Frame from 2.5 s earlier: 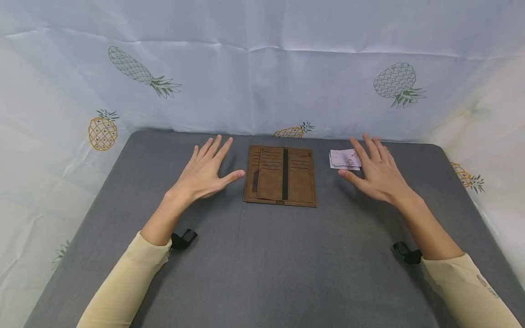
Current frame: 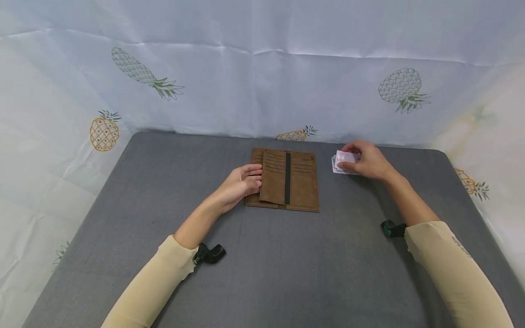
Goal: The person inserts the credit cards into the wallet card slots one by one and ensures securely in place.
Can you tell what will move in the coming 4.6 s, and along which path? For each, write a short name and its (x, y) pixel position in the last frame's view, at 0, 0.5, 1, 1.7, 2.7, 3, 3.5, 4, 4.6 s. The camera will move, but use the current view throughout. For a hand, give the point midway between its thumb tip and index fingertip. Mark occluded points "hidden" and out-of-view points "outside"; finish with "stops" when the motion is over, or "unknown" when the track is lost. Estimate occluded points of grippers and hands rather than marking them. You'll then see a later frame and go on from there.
pink floral card: (349, 160) (344, 160) (334, 155) (326, 156) (319, 159) (316, 161) (311, 164) (309, 167) (308, 170)
left hand: (260, 174) (261, 178) (262, 179) (264, 184) stops
right hand: (343, 159) (344, 148) (334, 142) (329, 141) (325, 146) (323, 148) (319, 153) (316, 156) (314, 159)

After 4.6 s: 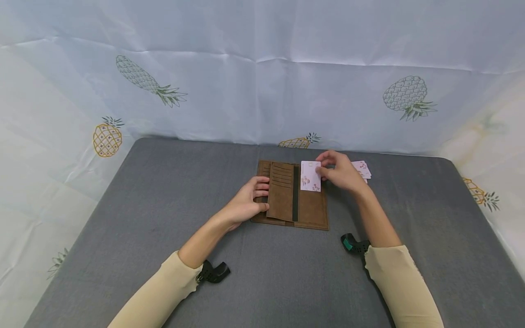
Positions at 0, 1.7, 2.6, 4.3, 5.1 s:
pink floral card: (311, 177) (311, 185) (311, 188) stops
right hand: (317, 166) (320, 182) (319, 188) (348, 170) (349, 171)

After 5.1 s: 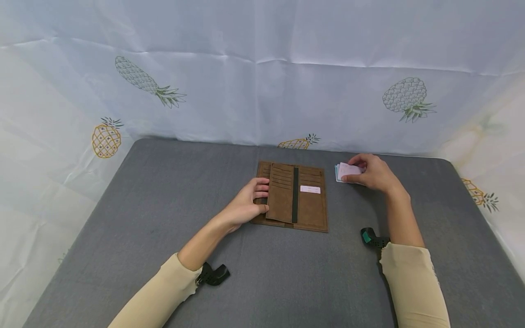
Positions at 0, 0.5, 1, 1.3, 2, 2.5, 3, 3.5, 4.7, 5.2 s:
brown leather wallet: (291, 196) (292, 196) (291, 197) (291, 197) (291, 197) (293, 199) (298, 202) stops
pink floral card: (353, 172) (352, 174) (348, 176) (343, 173) (325, 168) (312, 169) (305, 172) (302, 172) (295, 178) (293, 180)
left hand: (269, 194) (269, 194) (269, 195) (269, 195) (269, 195) (272, 197) (276, 201) stops
right hand: (348, 172) (350, 171) (350, 167) (347, 164) (331, 156) (321, 159) (315, 163) (313, 164) (306, 171) (303, 173)

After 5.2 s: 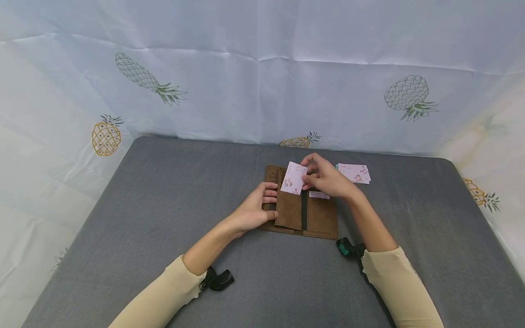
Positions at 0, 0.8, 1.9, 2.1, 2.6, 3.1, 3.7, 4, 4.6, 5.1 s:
pink floral card: (294, 179) (293, 180) (291, 187) stops
right hand: (304, 172) (302, 174) (297, 188) (296, 189) (297, 191) (297, 192) (299, 187) (303, 182) (324, 170) (340, 165)

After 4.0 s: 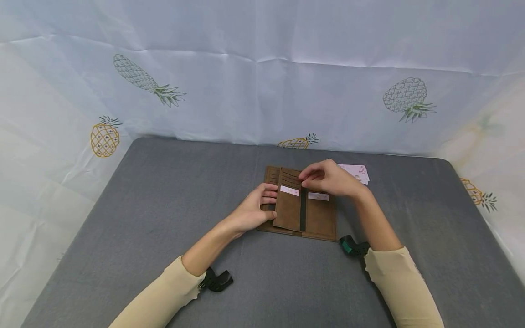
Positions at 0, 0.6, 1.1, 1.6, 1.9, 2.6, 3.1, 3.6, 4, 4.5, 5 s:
pink floral card: (354, 173) (354, 173) (354, 173) (351, 172) (351, 172) (352, 173) (351, 176) (349, 177) (343, 175) (330, 175) (323, 176)
right hand: (302, 183) (323, 171) (339, 166) (344, 168) (345, 168) (346, 170) (347, 168) (345, 165) (342, 159) (335, 161) (329, 163)

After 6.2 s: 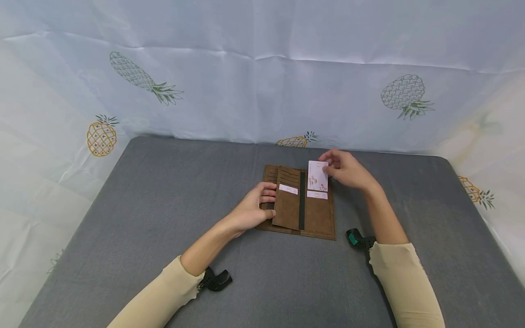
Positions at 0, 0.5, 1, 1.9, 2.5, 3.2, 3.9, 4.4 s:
pink floral card: (317, 176) (318, 177) (317, 178) (317, 184) stops
right hand: (323, 164) (323, 167) (323, 171) (322, 181) (322, 185) (322, 186) (321, 182) (323, 176)

